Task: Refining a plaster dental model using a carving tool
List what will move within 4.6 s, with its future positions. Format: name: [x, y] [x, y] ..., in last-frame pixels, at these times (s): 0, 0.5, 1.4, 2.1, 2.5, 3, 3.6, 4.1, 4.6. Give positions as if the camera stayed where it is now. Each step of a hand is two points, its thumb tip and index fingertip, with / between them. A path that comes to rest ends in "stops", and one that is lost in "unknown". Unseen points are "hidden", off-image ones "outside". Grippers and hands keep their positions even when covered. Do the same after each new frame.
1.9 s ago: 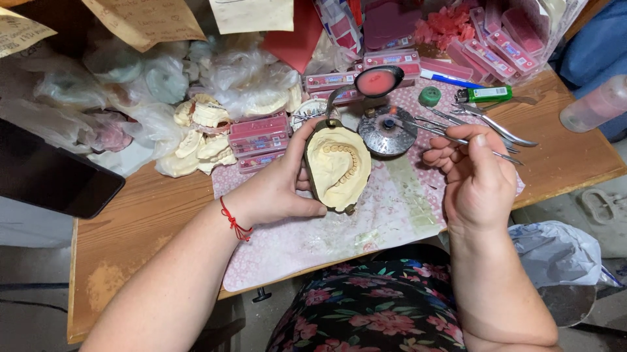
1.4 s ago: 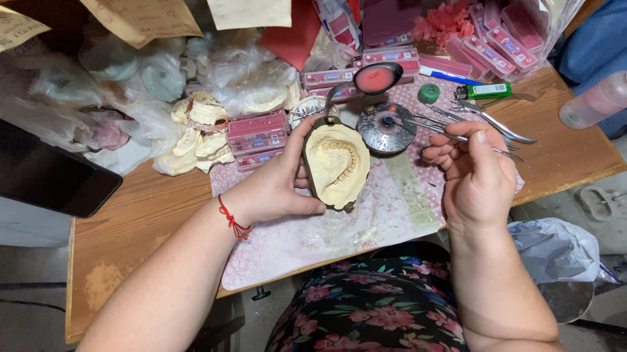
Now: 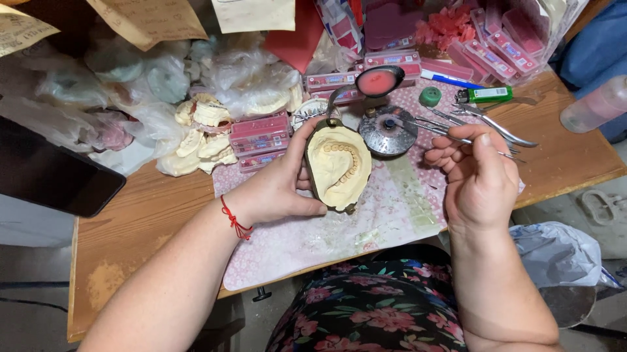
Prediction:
metal carving tool: [465, 141] [466, 141] [466, 141] [465, 141] [465, 141] [465, 142] [400, 217] [401, 213] [379, 203]
right hand: [480, 136]/[454, 133] [482, 136]/[454, 134] [480, 137]/[456, 135] [478, 136]/[455, 135] [478, 135]/[455, 135] [481, 137]/[456, 135] [414, 225]/[396, 216] [412, 215]/[397, 213] [369, 196]/[372, 206]

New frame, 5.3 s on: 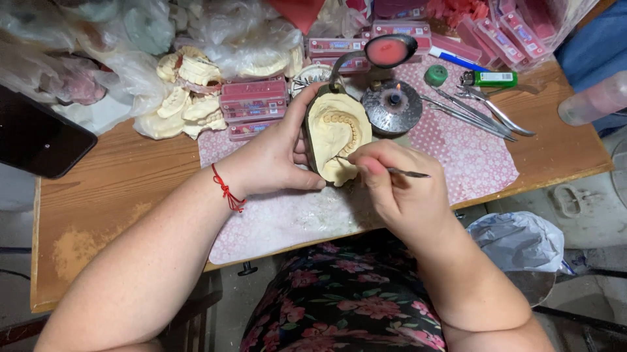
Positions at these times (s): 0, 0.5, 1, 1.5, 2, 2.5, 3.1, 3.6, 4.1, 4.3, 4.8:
metal carving tool: [383, 167] [385, 157] [395, 140] [396, 193] [408, 178] [404, 178] [394, 198] [399, 196] [400, 191] [413, 193] [414, 198]
right hand: [366, 158]/[356, 163] [371, 151]/[360, 155] [383, 130]/[376, 163] [396, 193]/[373, 182] [408, 174]/[388, 169] [404, 172]/[384, 170] [391, 200]/[371, 184] [398, 199]/[377, 185] [400, 194]/[381, 184] [414, 192]/[392, 192] [417, 197]/[400, 196]

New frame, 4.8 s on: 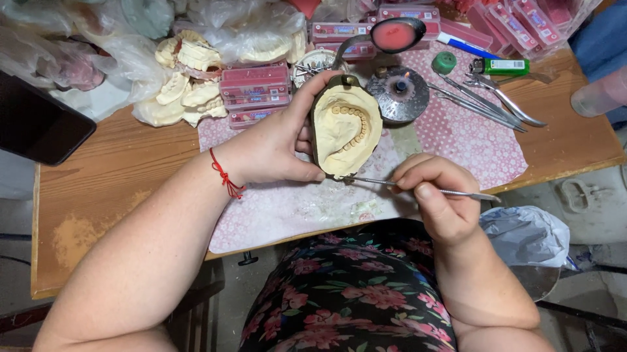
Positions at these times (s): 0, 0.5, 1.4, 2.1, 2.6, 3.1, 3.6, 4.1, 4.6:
plaster dental model in metal flask: [347, 129] [349, 128] [340, 118] [114, 297] outside outside outside outside outside
metal carving tool: [419, 188] [442, 185] hidden [529, 108] [529, 108] [529, 108] hidden hidden hidden
left hand: [323, 179]/[337, 75] [325, 177]/[341, 73] [327, 169]/[325, 61] outside outside outside outside outside outside
right hand: [422, 187]/[404, 186] [449, 183]/[434, 183] [520, 104]/[512, 92] [299, 261]/[294, 200] [317, 205]/[346, 140] [286, 210]/[305, 190] outside outside outside

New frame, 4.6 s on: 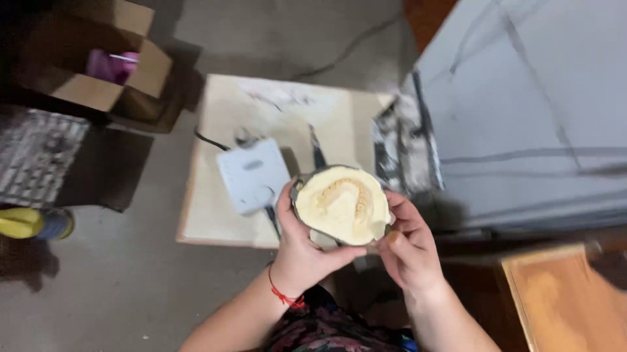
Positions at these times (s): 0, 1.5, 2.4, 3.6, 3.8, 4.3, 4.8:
plaster dental model in metal flask: [342, 205] [21, 221] outside outside outside outside outside
left hand: [362, 252]/[293, 185] outside outside outside outside outside outside
right hand: [389, 234]/[377, 197] [58, 182]/[61, 179] outside outside outside outside outside

